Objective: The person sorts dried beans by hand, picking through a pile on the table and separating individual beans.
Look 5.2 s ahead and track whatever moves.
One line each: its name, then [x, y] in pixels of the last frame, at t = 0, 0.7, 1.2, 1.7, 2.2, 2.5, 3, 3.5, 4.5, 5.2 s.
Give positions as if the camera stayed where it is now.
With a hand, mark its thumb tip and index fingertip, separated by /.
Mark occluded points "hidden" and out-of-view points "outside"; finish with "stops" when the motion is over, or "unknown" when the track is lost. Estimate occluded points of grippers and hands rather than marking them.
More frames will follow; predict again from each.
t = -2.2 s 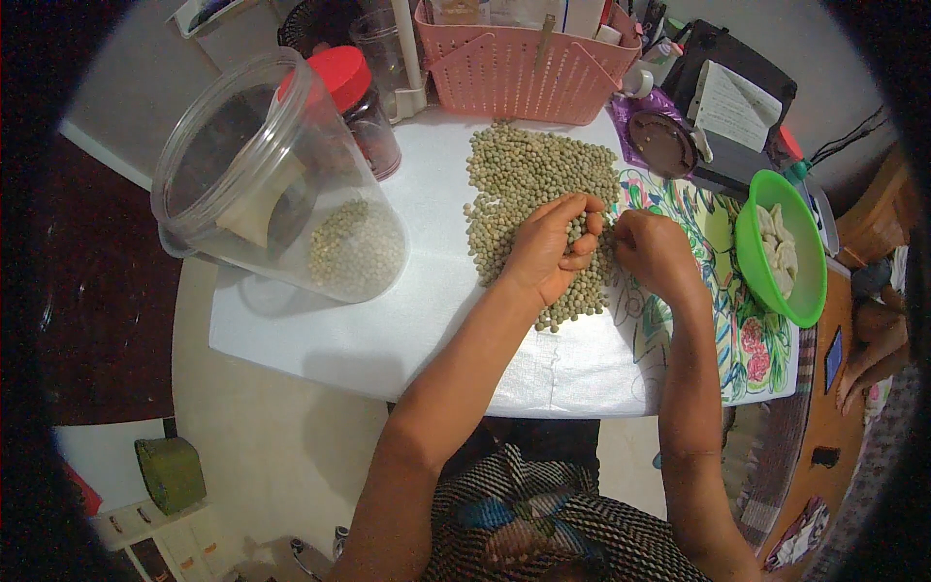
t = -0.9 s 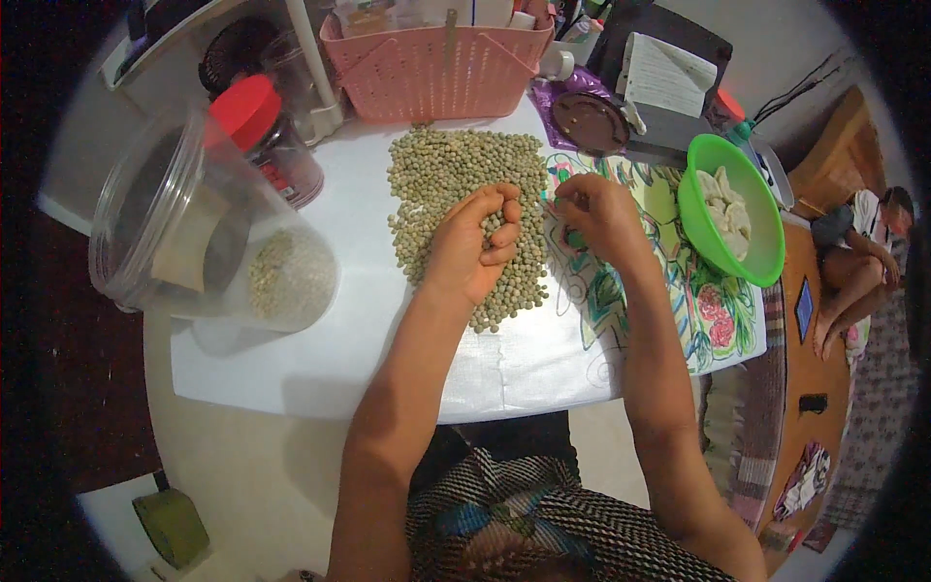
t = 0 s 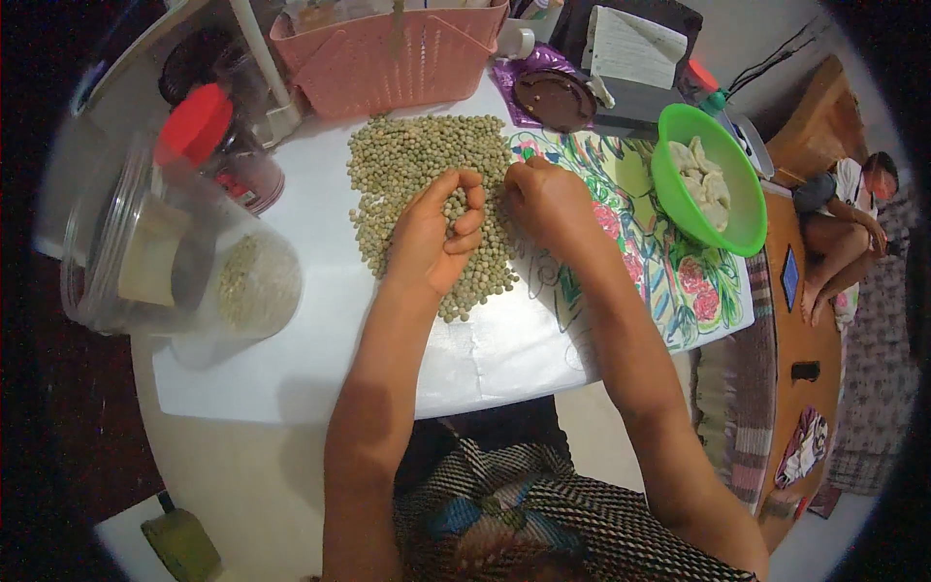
right hand: [520, 193]/[521, 187] [504, 169]/[503, 163] [537, 158]/[538, 154] [518, 171]/[519, 163] [516, 168]/[515, 167] [504, 158]/[502, 155] [493, 172]/[492, 167] [487, 172]/[487, 166] [495, 155]/[495, 148] [529, 168]/[528, 162]

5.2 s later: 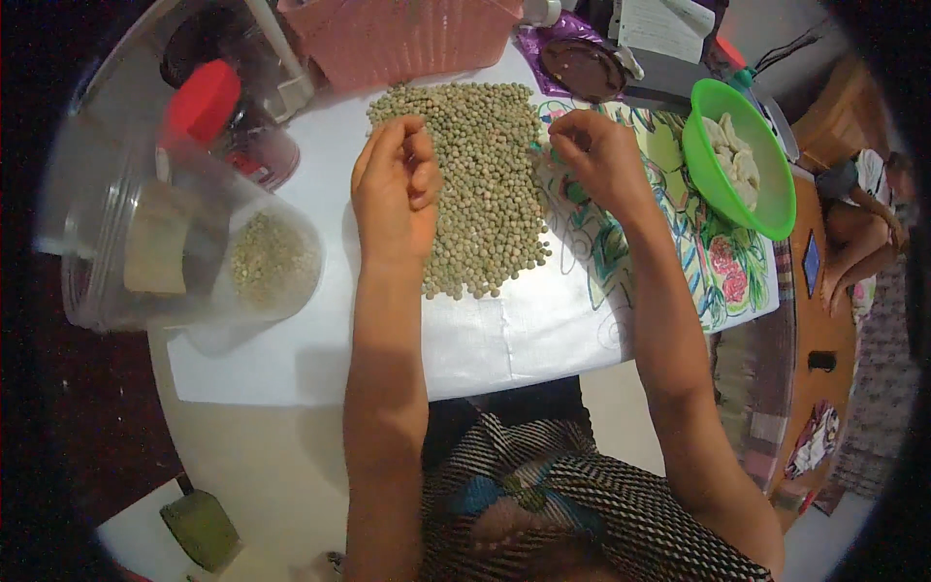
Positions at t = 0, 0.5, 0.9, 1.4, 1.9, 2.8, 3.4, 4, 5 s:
small handful of dried green beans: hidden hidden hidden hidden hidden [477, 183] [478, 184] [502, 195] [488, 173]
left hand: [391, 123]/[411, 123] [448, 129]/[468, 133] [445, 130]/[465, 131] [453, 139]/[472, 142] [499, 148]/[521, 157] [465, 139]/[495, 145] [467, 142]/[497, 147] [481, 141]/[522, 160] [471, 133]/[509, 145]
right hand: [562, 138]/[560, 131] [555, 154]/[554, 148] [553, 171]/[552, 162] [543, 180]/[541, 169] [545, 142]/[540, 130] [548, 169]/[551, 162] [557, 171]/[560, 167] [538, 148]/[543, 145] [755, 563]/outside

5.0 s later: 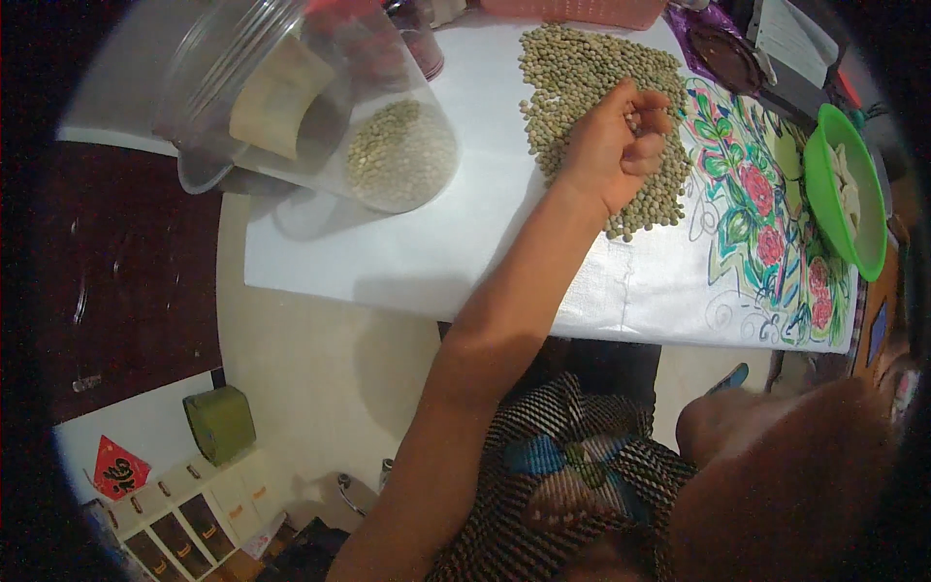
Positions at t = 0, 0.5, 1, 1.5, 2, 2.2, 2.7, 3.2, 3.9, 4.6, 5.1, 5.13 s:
small handful of dried green beans: [636, 124] [634, 121] [632, 125] [623, 115] [619, 113] [620, 117] [629, 122] [626, 118] [624, 115] [617, 118] [625, 126] [628, 125]
left hand: [625, 81]/[660, 103] [625, 77]/[660, 100] [624, 81]/[655, 103] [621, 75]/[652, 91] [611, 75]/[645, 92] [612, 74]/[645, 94] [621, 79]/[653, 100] [618, 79]/[650, 100] [615, 74]/[644, 93] [612, 79]/[645, 100] stops

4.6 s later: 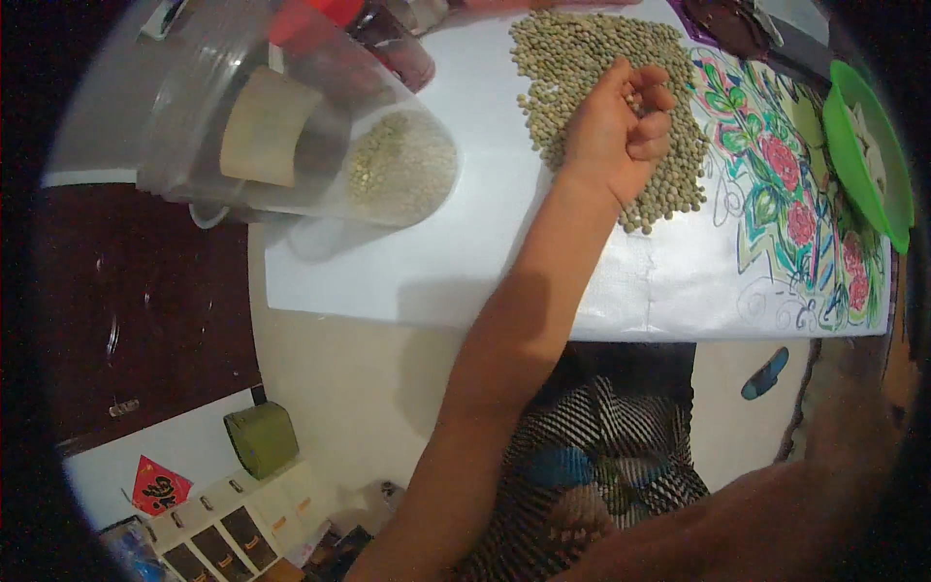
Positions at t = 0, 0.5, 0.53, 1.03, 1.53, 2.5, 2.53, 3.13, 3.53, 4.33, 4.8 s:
small handful of dried green beans: [634, 100] [644, 107] [647, 106] [643, 106] [629, 103] [630, 104] [630, 104] [645, 113] [644, 111] [642, 110] [656, 119]
left hand: [622, 58]/[661, 76] [632, 62]/[668, 80] [632, 61]/[667, 79] [624, 61]/[658, 78] [622, 66]/[645, 72] [622, 65]/[647, 70] [622, 65]/[647, 70] [638, 70]/[667, 81] [636, 70]/[669, 85] [635, 72]/[664, 83] [640, 72]/[678, 89]

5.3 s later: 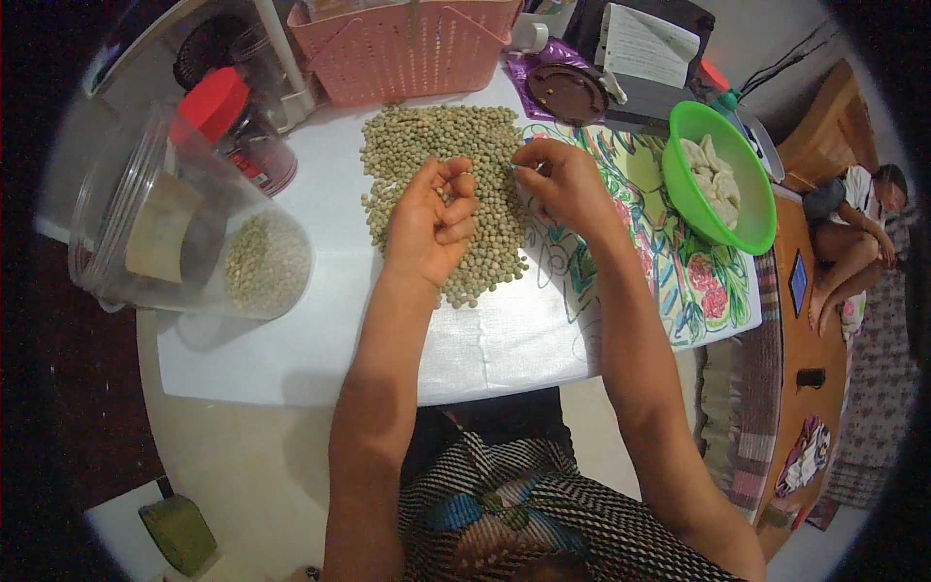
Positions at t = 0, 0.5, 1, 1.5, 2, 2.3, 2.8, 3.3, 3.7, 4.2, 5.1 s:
small handful of dried green beans: [444, 196] [446, 196] [448, 196] [468, 207] [455, 201] [458, 201] [462, 207] [435, 195] [441, 196] [441, 203] [442, 216]
right hand: [524, 170]/[523, 162] [510, 192]/[506, 178] [525, 182]/[514, 171] [511, 155]/[501, 141] [515, 183]/[521, 176] [515, 195]/[519, 183] [523, 149]/[521, 147] [512, 168]/[515, 163] [500, 187]/[505, 179] [507, 188]/[514, 180] [512, 130]/[512, 126]

